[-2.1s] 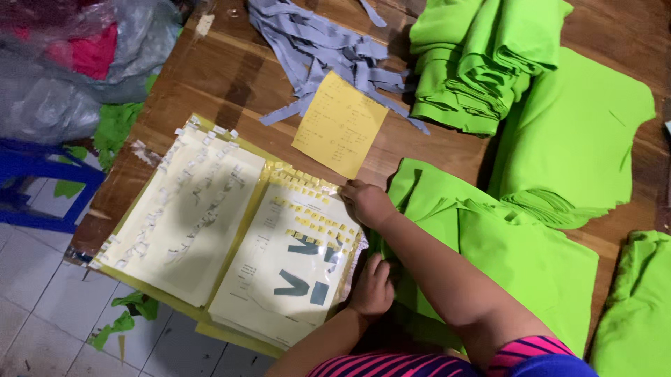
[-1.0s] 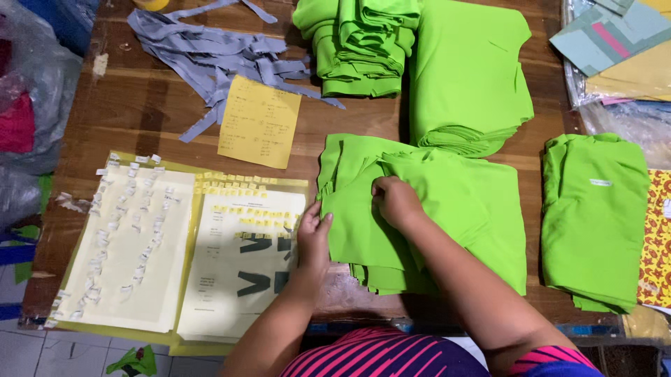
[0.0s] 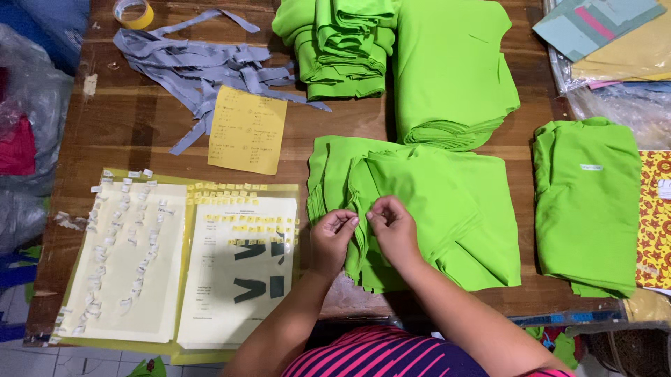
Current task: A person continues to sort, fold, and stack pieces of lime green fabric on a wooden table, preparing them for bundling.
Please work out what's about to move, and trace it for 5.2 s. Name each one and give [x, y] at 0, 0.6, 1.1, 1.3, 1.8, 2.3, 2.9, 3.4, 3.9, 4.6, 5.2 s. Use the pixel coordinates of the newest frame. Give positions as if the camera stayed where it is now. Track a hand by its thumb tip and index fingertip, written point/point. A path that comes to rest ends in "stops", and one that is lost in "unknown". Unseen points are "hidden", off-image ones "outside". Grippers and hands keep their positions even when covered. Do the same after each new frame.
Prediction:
stack of lime green cut fabric pieces: [416, 213] [416, 213] [417, 213] [417, 214] [411, 213] [402, 213] [378, 194] [386, 198] [404, 207] [387, 199] [382, 194]
left hand: [359, 224]/[358, 219] [362, 229]/[365, 224] [360, 225]/[357, 222] [357, 223]/[354, 222] [330, 210]/[310, 211] [338, 236]/[332, 226] [321, 241]/[323, 236] [328, 234]/[325, 235] [339, 235]/[326, 213] [324, 233]/[320, 233] [328, 236]/[328, 232]
right hand: [370, 220]/[372, 214] [368, 221]/[368, 217] [364, 217]/[363, 215] [363, 217]/[362, 217] [408, 186]/[404, 186] [411, 140]/[411, 127] [257, 210]/[252, 205] [272, 205]/[267, 203] [368, 215]/[368, 209] [260, 215]/[252, 206] [253, 210]/[248, 205]

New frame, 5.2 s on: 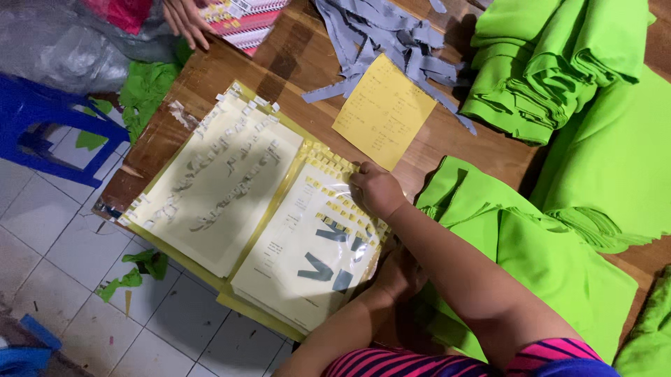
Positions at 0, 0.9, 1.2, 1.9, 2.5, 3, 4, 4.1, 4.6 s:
stack of lime green cut fabric pieces: [519, 262] [532, 291] [543, 296] [540, 295] [522, 281] [512, 283] [511, 260] [513, 261] [514, 280]
left hand: [432, 268]/[428, 261] [444, 268]/[446, 246] [463, 278]/[466, 259] [436, 252]/[443, 251] [420, 261]/[424, 243] [415, 262]/[425, 246] [415, 274]/[413, 270] [423, 269]/[421, 270] [422, 260]/[414, 227]
right hand: [353, 192]/[349, 185] [457, 260]/[489, 249] [474, 270]/[507, 254] [550, 272]/[574, 256] [472, 267]/[459, 262] [461, 256]/[471, 249] [347, 186]/[346, 181] [348, 184]/[348, 181] [447, 265]/[454, 257]

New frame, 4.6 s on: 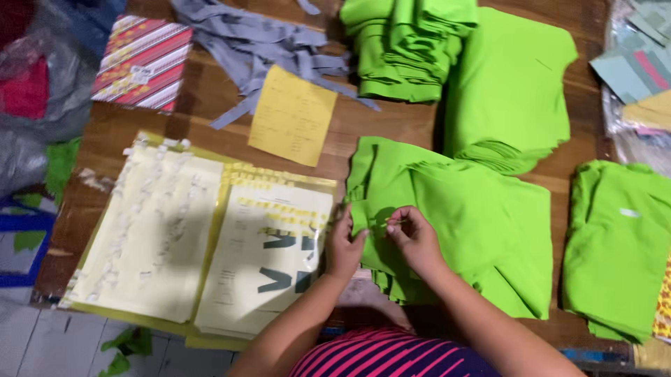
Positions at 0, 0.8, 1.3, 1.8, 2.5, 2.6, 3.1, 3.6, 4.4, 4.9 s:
stack of lime green cut fabric pieces: [446, 225] [475, 234] [473, 232] [473, 233] [456, 227] [456, 227] [459, 229] [464, 236] [468, 236] [461, 230]
left hand: [367, 237]/[350, 210] [420, 245]/[415, 236] [414, 234]/[408, 233] [379, 223]/[374, 218] [342, 215]/[343, 216] [344, 216]/[342, 217] [343, 217]/[345, 217] [349, 217]/[348, 217] [399, 231]/[372, 241] [366, 220]/[361, 241]
right hand: [389, 234]/[392, 224] [421, 231]/[434, 217] [420, 231]/[432, 219] [465, 215]/[476, 205] [407, 220]/[397, 222] [402, 219]/[398, 220] [401, 218]/[407, 215] [503, 237]/[526, 234] [438, 288]/[426, 233] [443, 261]/[435, 240]

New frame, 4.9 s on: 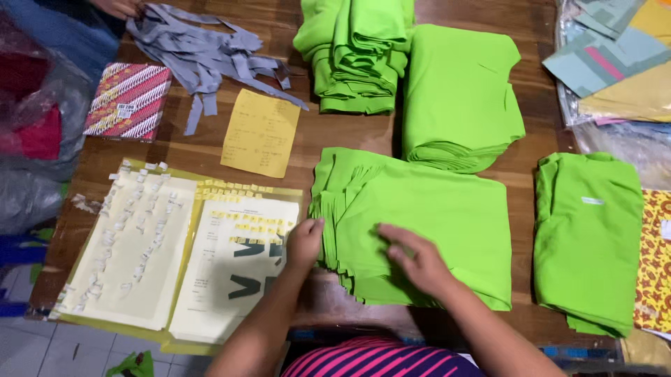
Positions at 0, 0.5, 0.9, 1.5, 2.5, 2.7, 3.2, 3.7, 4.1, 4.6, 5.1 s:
stack of lime green cut fabric pieces: [411, 227] [412, 228] [412, 227] [408, 218] [396, 211] [397, 210] [397, 203] [399, 207] [400, 210] [403, 216] [413, 223]
yellow handwritten note: [260, 133] [260, 133] [260, 133] [260, 133] [258, 127] [271, 134] [267, 147] [270, 149] [269, 153] stops
left hand: [320, 224]/[319, 243] [365, 232]/[347, 238] [330, 229]/[330, 238] [341, 233]/[330, 213] [290, 176]/[280, 160] [301, 185]/[293, 165] [302, 189]/[292, 179] [302, 185]/[288, 171] [302, 188]/[289, 178] [304, 192]/[289, 181] [361, 220]/[360, 193]
right hand: [386, 255]/[378, 236] [370, 206]/[363, 187] [361, 202]/[360, 196] [341, 204]/[340, 199] [330, 196]/[332, 197] [331, 195]/[331, 196] [331, 195]/[331, 196] [332, 194]/[333, 195] [333, 195]/[334, 196] [333, 196]/[332, 195] [404, 188]/[405, 173]

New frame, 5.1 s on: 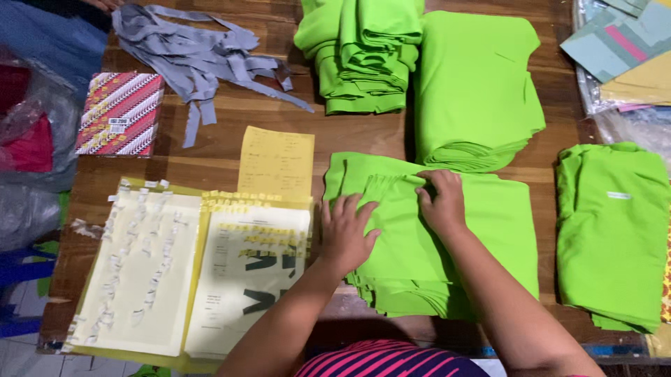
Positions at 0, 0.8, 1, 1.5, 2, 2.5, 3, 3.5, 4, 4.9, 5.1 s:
left hand: [378, 236]/[375, 208] [436, 249]/[426, 216] [435, 247]/[424, 212] [422, 247]/[422, 224] [412, 234]/[418, 229] [407, 229]/[415, 224] [410, 231]/[419, 224] [408, 231]/[417, 225] [410, 231]/[421, 223] [406, 231]/[416, 222] [407, 224]/[415, 222]
right hand: [419, 195]/[420, 180] [416, 192]/[416, 190] [412, 189]/[412, 183] [412, 189]/[410, 186] [416, 192]/[415, 181] [412, 184]/[413, 179] [414, 189]/[414, 189] [421, 203]/[423, 203] [410, 187]/[408, 178] [406, 186]/[405, 183] [417, 207]/[417, 205]

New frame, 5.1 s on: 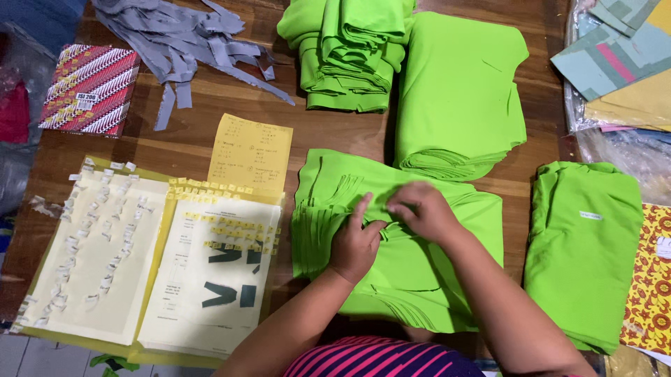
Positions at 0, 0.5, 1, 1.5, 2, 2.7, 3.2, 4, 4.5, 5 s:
right hand: [387, 213]/[387, 211] [378, 191]/[377, 185] [375, 190]/[375, 186] [380, 199]/[383, 198] [373, 189]/[372, 184] [364, 191]/[362, 182] [364, 192]/[361, 185] [365, 189]/[363, 182] [382, 201]/[377, 198] [384, 223]/[383, 222]

